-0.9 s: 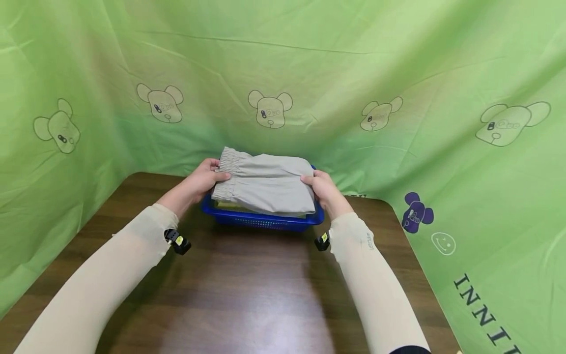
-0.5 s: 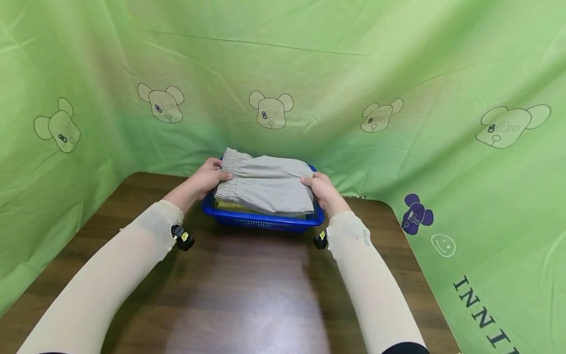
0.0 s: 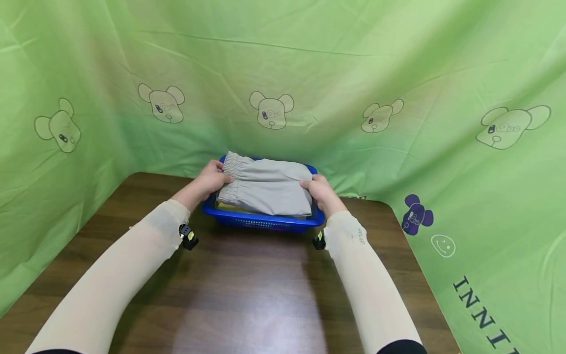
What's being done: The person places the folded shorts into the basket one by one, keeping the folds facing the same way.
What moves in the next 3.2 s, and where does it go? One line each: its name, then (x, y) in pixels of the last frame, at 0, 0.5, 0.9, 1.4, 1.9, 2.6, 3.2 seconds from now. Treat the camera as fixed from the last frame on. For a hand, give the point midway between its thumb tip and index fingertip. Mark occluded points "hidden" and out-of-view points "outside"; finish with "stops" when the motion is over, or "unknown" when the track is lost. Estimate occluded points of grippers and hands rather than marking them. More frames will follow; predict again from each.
left hand: (232, 173) (230, 176) (230, 177) (227, 173) (228, 173) (229, 180) (224, 181)

